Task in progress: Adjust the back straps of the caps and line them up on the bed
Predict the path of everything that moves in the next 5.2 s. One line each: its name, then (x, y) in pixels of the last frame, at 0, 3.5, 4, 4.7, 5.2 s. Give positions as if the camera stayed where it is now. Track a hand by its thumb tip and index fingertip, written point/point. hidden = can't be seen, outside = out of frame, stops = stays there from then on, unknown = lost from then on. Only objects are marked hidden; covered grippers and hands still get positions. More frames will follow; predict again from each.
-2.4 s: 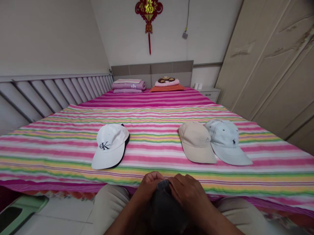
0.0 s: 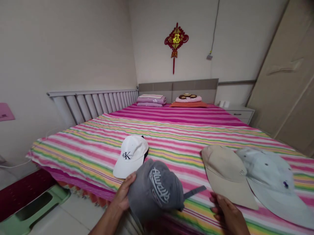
gray Always cap: (155, 191) (137, 150) stops
beige cap: (227, 173) (197, 173) (198, 178) (204, 185) (205, 185)
left hand: (138, 175)/(140, 171) (179, 153)/(182, 154) (190, 170)/(189, 165) (192, 172)/(193, 174) (190, 159)/(188, 167)

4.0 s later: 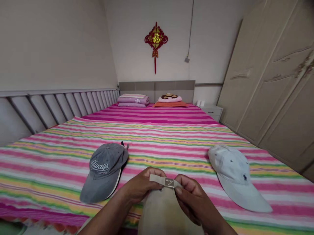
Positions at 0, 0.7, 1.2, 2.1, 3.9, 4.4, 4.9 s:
beige cap: (167, 209) (175, 218) (177, 215) (181, 206) (104, 167) (108, 163) (110, 164)
light blue cap: (235, 174) (235, 174) (235, 174) (235, 174) (235, 174) (235, 174) (216, 173)
left hand: (163, 189)/(164, 181) (167, 189)/(168, 190) (164, 176)/(164, 183) (148, 207)/(154, 200) (83, 181)/(86, 176) (104, 176)/(93, 170) (116, 186)/(111, 175)
right hand: (175, 186)/(178, 194) (178, 183)/(182, 195) (191, 171)/(192, 183) (188, 163)/(187, 166) (197, 181)/(197, 179) (201, 180)/(201, 179) unknown

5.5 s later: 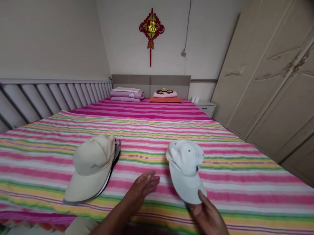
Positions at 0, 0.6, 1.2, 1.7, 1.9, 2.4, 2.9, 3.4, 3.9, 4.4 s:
light blue cap: (186, 167) (166, 177) (172, 196) (178, 213) (185, 221) (186, 228) (186, 232) (181, 230) (172, 217) (163, 190)
left hand: (149, 174)/(155, 173) (150, 165)/(151, 162) (153, 177)/(157, 166) (153, 182)/(158, 176) (153, 193)/(165, 176) (168, 192)/(172, 190) (171, 190)/(169, 190) (161, 184)/(162, 186) (151, 163)/(157, 165) (132, 218)/(140, 215)
right hand: (197, 188)/(195, 179) (201, 203)/(181, 199) (201, 171)/(191, 173) (206, 198)/(196, 186) (213, 193)/(201, 185) (203, 194)/(203, 200) (200, 189)/(199, 193) (194, 187)/(197, 195) (199, 197)/(203, 186) (185, 155)/(188, 150)

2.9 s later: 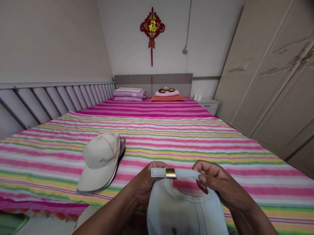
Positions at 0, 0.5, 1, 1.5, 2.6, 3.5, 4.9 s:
light blue cap: (184, 209) (181, 207) (173, 199) (165, 180) (98, 156) stops
left hand: (172, 175)/(171, 177) (163, 170)/(164, 173) (154, 154)/(160, 157) (139, 204)/(145, 202) (77, 174)/(79, 170) (101, 180)/(82, 169) (84, 184)/(81, 174)
right hand: (197, 175)/(197, 179) (192, 173)/(196, 181) (196, 181)/(201, 173) (186, 149)/(189, 144) (179, 171)/(179, 166) stops

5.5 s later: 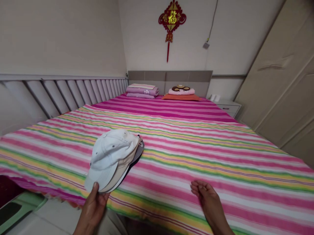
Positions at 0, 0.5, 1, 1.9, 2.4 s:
beige cap: (123, 168) (123, 174) stops
left hand: (101, 184)/(97, 173) (105, 189)/(108, 194) (125, 162)/(123, 148) (155, 234)/(157, 229) (155, 219)/(158, 217)
right hand: (198, 183)/(197, 182) (194, 190)/(193, 188) (193, 191)/(192, 190) (189, 203)/(186, 200) (182, 224)/(179, 226)

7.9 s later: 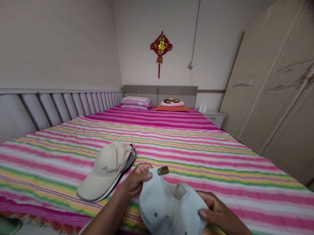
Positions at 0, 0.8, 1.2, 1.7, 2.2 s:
light blue cap: (170, 208) (173, 221) (177, 222) (176, 224) (174, 228)
left hand: (151, 176)/(152, 176) (168, 195)/(174, 193) (176, 212)/(179, 194) (162, 187)/(166, 178) (164, 190)/(168, 179)
right hand: (200, 213)/(187, 207) (187, 207)/(179, 189) (178, 201)/(183, 198) (200, 180)/(191, 163) (190, 187)/(186, 193)

